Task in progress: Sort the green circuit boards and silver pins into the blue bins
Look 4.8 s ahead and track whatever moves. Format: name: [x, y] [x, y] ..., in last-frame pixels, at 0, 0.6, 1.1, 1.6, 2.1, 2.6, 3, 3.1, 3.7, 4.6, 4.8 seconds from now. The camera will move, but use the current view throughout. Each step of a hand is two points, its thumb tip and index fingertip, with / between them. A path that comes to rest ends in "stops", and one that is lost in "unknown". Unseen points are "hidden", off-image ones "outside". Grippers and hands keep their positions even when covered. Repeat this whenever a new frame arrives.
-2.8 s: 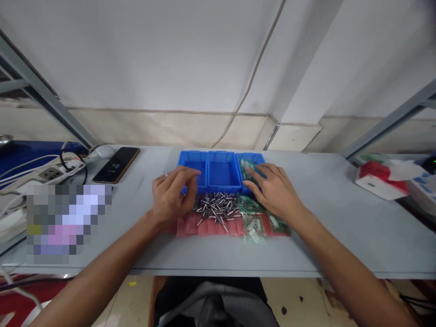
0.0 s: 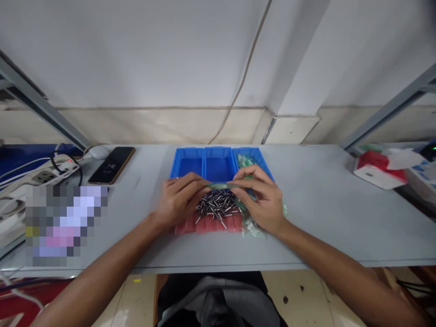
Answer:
green circuit board in clear bag: [219, 185] [247, 166] [247, 166] [247, 166] [247, 166] [247, 166] [247, 166] [247, 166] [247, 166] [247, 166] hidden
green circuit board in clear bag: [247, 201] [247, 201] [247, 201] [247, 201] [243, 199] [224, 190] [220, 195] [219, 191] [218, 201] [224, 193] [245, 168]
left hand: [207, 189]/[209, 186] [207, 189]/[210, 189] [205, 188]/[208, 188] [205, 188]/[214, 181] [205, 191]/[217, 183] [203, 190]/[217, 184] [207, 193]/[211, 189] [205, 191]/[206, 190] [210, 188]/[204, 204] [213, 198]/[213, 195] [208, 195]/[214, 192]
right hand: [233, 192]/[229, 183] [264, 152]/[264, 145] [247, 184]/[245, 182] [248, 187]/[236, 184] [246, 200]/[242, 199] [237, 193]/[232, 172] [235, 194]/[231, 190] [236, 194]/[230, 190] [232, 206]/[216, 197] [238, 187]/[232, 182] [258, 168]/[256, 158]

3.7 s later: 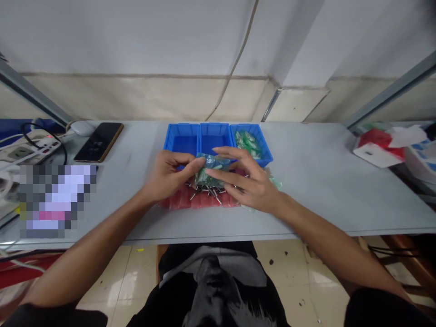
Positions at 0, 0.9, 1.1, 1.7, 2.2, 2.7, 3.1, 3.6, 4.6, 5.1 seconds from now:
green circuit board in clear bag: [213, 171] [219, 162] [244, 135] [247, 142] [247, 135] [247, 135] [247, 135] [247, 135] hidden hidden
green circuit board in clear bag: [246, 196] [246, 196] [246, 196] [246, 196] [245, 192] [222, 162] [217, 166] [216, 170] [247, 144] [247, 144]
left hand: [205, 162]/[199, 179] [208, 173]/[208, 170] [203, 170]/[209, 166] [205, 172]/[206, 171] [204, 171]/[205, 170] [208, 174]/[215, 167] [201, 168]/[214, 157] [203, 170]/[211, 164] stops
right hand: [228, 181]/[211, 170] [236, 161]/[228, 156] [258, 141]/[257, 130] [256, 146]/[254, 147] [241, 191]/[233, 177] [231, 169]/[223, 155] [231, 164]/[231, 159] [229, 175]/[223, 167] [267, 145]/[262, 143] [278, 178]/[272, 168]

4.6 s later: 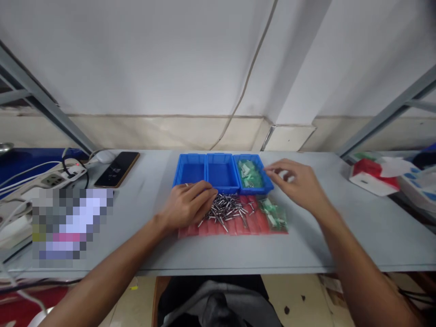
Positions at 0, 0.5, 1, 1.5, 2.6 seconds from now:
green circuit board in clear bag: [274, 214] [275, 213] [220, 187] [230, 188] [232, 181]
left hand: [213, 196]/[218, 192] [212, 195]/[217, 191] [205, 189]/[215, 178] [203, 189]/[216, 176] [211, 188]/[214, 204]
right hand: [267, 175]/[262, 172] [280, 205]/[274, 195] [234, 175]/[226, 171] [236, 182]/[235, 172] [248, 178]/[240, 174]

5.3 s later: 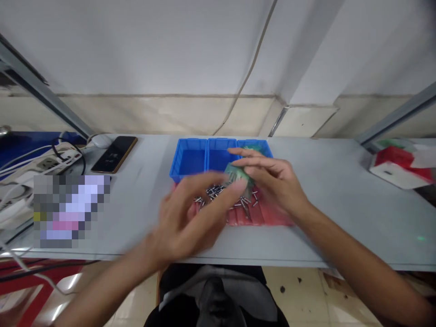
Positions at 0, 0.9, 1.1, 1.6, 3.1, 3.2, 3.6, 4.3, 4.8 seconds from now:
green circuit board in clear bag: [238, 180] [230, 175] [236, 171] [229, 178] [255, 157] stops
silver pin: hidden hidden hidden hidden hidden hidden [226, 194] [235, 177] [240, 178]
right hand: [247, 169]/[237, 164] [240, 177]/[234, 169] [240, 173]/[238, 159] [239, 181]/[237, 178] [241, 195]/[229, 191] [241, 194]/[230, 191] [238, 194]/[227, 196] [244, 174]/[243, 176] [240, 180]/[243, 182]

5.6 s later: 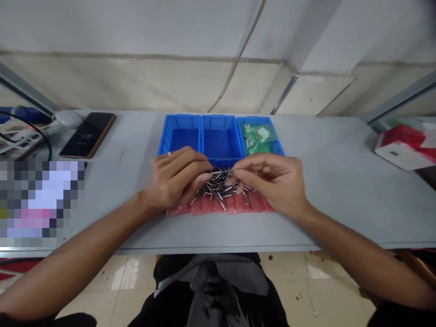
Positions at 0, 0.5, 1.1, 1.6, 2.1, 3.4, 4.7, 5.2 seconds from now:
silver pin: [221, 171] [220, 132] [220, 132] [220, 132] [220, 132] hidden hidden hidden
silver pin: hidden hidden [226, 167] [224, 168] [219, 167] [219, 168] [223, 154] [223, 154]
left hand: [208, 173]/[212, 168] [205, 162]/[210, 146] [214, 177]/[217, 165] [214, 175]/[216, 170] [203, 169]/[208, 165] [208, 170]/[210, 166] [204, 166]/[207, 163] [206, 169]/[209, 164]
right hand: [239, 171]/[236, 166] [227, 193]/[215, 186] [239, 171]/[228, 165] [239, 171]/[234, 170] [242, 167]/[240, 163] [234, 175]/[229, 167] [224, 189]/[215, 184] [232, 177]/[225, 178]

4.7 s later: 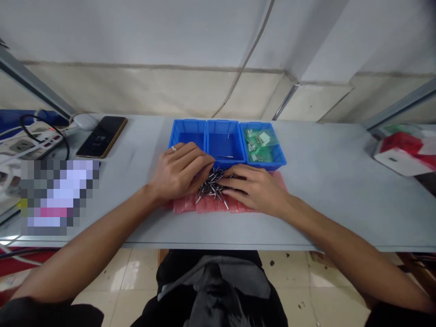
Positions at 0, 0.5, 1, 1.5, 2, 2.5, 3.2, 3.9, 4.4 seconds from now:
silver pin: hidden [229, 174] [227, 169] [225, 171] [231, 144] [217, 138] stops
silver pin: hidden hidden hidden hidden hidden [221, 178] [227, 169] [229, 135] [229, 135]
left hand: [209, 167]/[213, 164] [211, 170]/[214, 165] [215, 173]/[219, 168] [216, 176]/[218, 170] [208, 169]/[210, 168] [209, 169]/[208, 170] [216, 174]/[215, 170] [209, 168]/[214, 161] [209, 171]/[214, 165]
right hand: [227, 189]/[218, 184] [235, 178]/[229, 178] [239, 175]/[239, 170] [239, 175]/[238, 168] [253, 156]/[248, 146] [234, 183]/[221, 180] [240, 173]/[238, 167] [233, 182]/[223, 170] [235, 178]/[225, 178]

